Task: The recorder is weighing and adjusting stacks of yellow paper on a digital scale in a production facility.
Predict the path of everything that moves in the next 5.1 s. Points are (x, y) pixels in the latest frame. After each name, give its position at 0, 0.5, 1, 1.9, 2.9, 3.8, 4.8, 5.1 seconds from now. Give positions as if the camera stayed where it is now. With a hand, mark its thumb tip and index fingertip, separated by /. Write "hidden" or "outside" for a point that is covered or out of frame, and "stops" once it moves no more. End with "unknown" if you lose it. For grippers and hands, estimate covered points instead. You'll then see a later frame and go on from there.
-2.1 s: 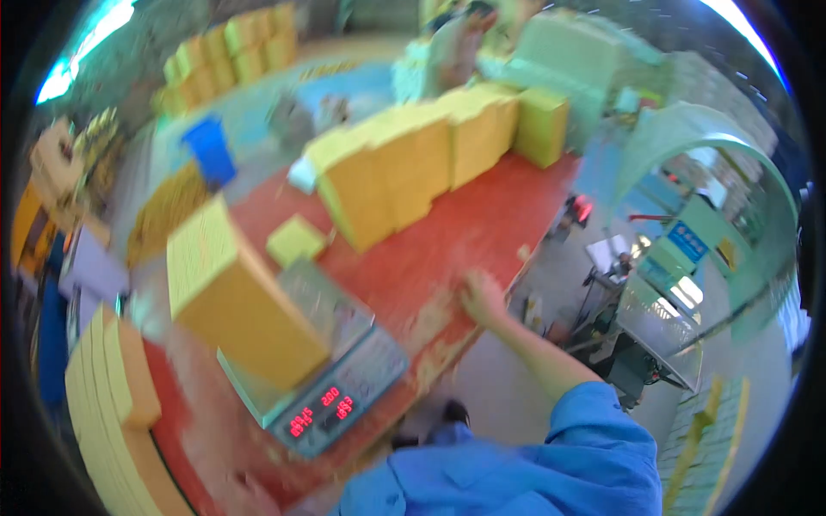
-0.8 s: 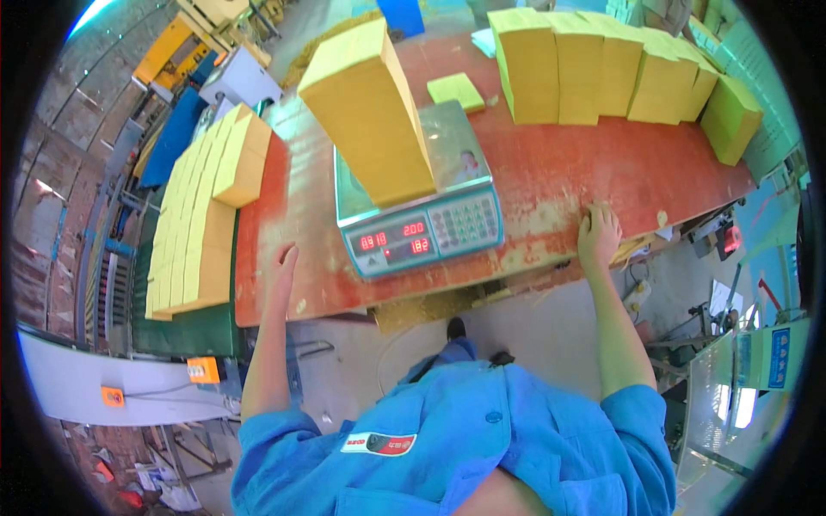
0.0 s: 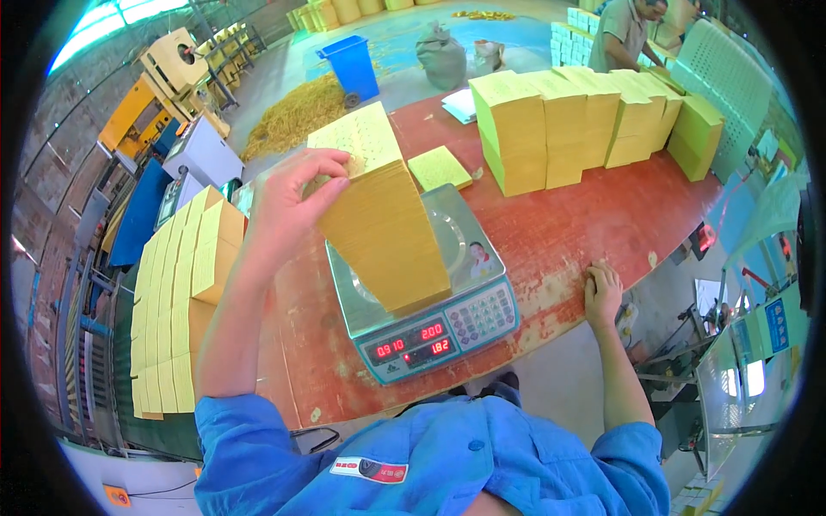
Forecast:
tall yellow paper stack: (377, 217) (377, 217) (377, 217) (377, 217) (368, 255) (522, 258) (684, 151) (683, 143)
few yellow paper sheets: (354, 142) (500, 226) (474, 153) (438, 169) stops
left hand: (338, 186)/(339, 179) (509, 305)/(508, 295) (451, 330)/(461, 302) (319, 403)/(326, 396) (300, 215)/(315, 220) (470, 238)/(484, 229) (685, 124)/(670, 138) (687, 116)/(672, 131)
right hand: (592, 281)/(593, 271) (588, 238)/(542, 245) (495, 160)/(485, 141) (443, 148)/(448, 139) (436, 231)/(424, 238) (581, 279)/(559, 281) (691, 210)/(694, 203) (685, 214)/(691, 204)

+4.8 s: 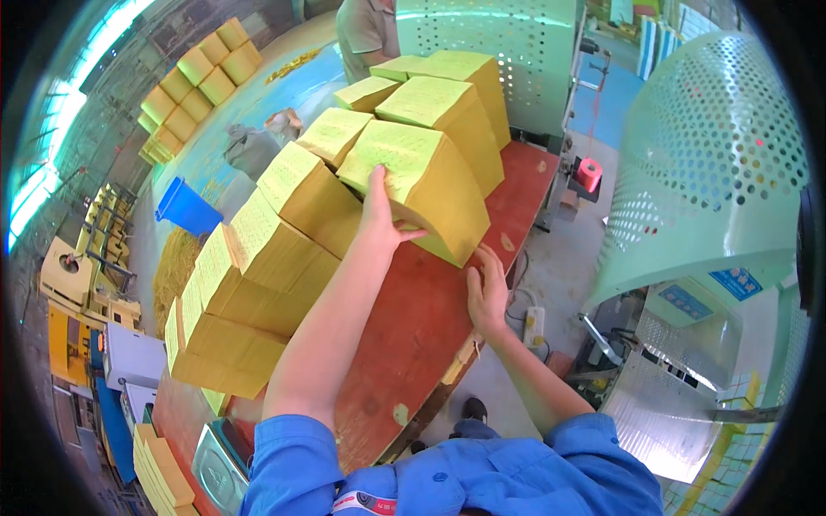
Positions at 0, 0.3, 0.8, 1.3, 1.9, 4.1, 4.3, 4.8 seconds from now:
short yellow paper stack: hidden hidden (174, 486) (174, 486) (174, 486) outside outside outside
left hand: (383, 164)/(394, 183) (374, 153)/(391, 172) (231, 483)/(240, 465) outside outside/(177, 511) outside outside outside
right hand: (473, 270)/(480, 251) (471, 274)/(477, 253) (440, 271)/(439, 251) outside outside outside outside outside

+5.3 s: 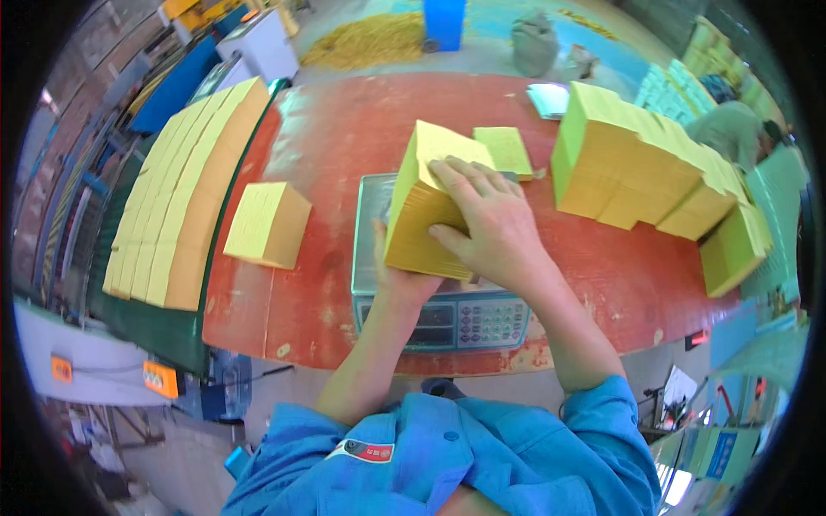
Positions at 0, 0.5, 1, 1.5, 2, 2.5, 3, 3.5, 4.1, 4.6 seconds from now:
short yellow paper stack: (436, 200) (423, 215) (428, 243) stops
short yellow paper stack: (268, 224) (268, 224) (274, 315) (260, 338) (267, 359) (274, 363) (427, 143) (426, 154) (428, 147) (428, 147)
left hand: (371, 221)/(425, 193) (279, 218)/(240, 188) (257, 338)/(272, 298) (232, 356)/(255, 340) (240, 367)/(257, 351) (219, 377)/(235, 346) (383, 94)/(399, 109) (388, 110)/(394, 123) (349, 127)/(368, 132) (364, 150)/(361, 137)
right hand: (441, 231)/(441, 168) (438, 266)/(413, 218) (285, 323)/(279, 270) (278, 348)/(294, 324) (299, 365)/(313, 346) (328, 373)/(331, 359) (485, 143)/(467, 147) (478, 160)/(463, 168) (491, 156)/(477, 158) (486, 133)/(463, 135)

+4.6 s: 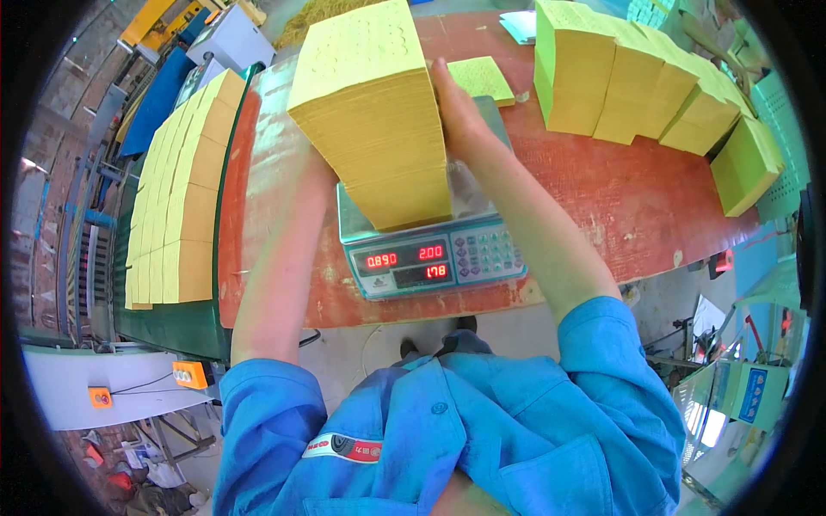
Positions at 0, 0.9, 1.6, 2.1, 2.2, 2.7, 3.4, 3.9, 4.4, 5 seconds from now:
thin sheaf of yellow paper: hidden hidden (482, 81) (482, 81) (482, 81) (476, 76) (473, 81) (502, 71) (616, 207) (610, 230)
left hand: (325, 106)/(324, 95) (280, 304)/(266, 287) (278, 300)/(264, 283) (383, 263)/(379, 240) (522, 194)/(531, 169) (481, 111)/(480, 92) (479, 82)/(471, 77) (492, 72)/(478, 69) (589, 254)/(584, 205) (575, 230)/(581, 217)
right hand: (439, 60)/(422, 70) (591, 238)/(598, 220) (587, 235)/(596, 219) (577, 252)/(582, 231) (578, 254)/(582, 234) (586, 261)/(590, 243) (587, 259)/(589, 244) (590, 251)/(591, 230) (620, 232)/(616, 212) (619, 258)/(622, 235)

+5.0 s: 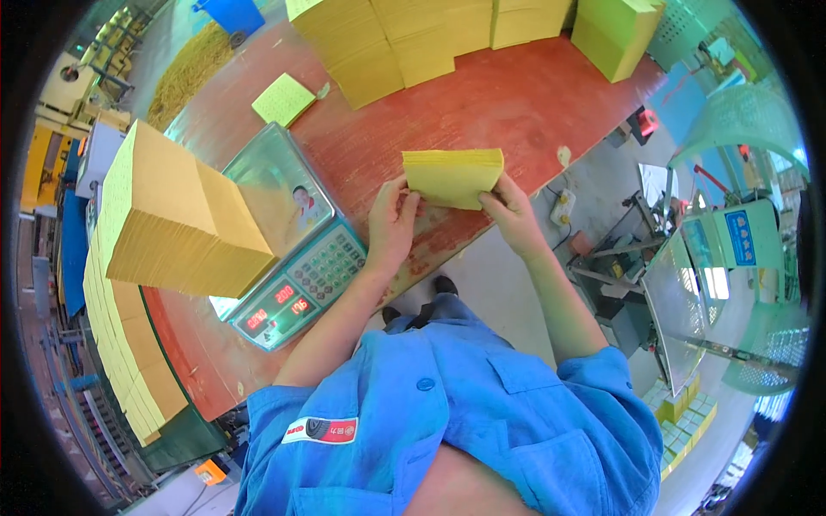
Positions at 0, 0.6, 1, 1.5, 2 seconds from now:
thin sheaf of yellow paper: (453, 177) (160, 156) (124, 161) (135, 164) (139, 162)
left hand: (416, 197)/(418, 180) (127, 253)/(141, 253) (87, 204)/(99, 209) (102, 199)/(111, 207) (104, 200)/(112, 211)
right hand: (479, 199)/(471, 174) (225, 119)/(226, 95) (122, 134)/(134, 119) (133, 140)/(144, 121) (140, 139)/(153, 110)

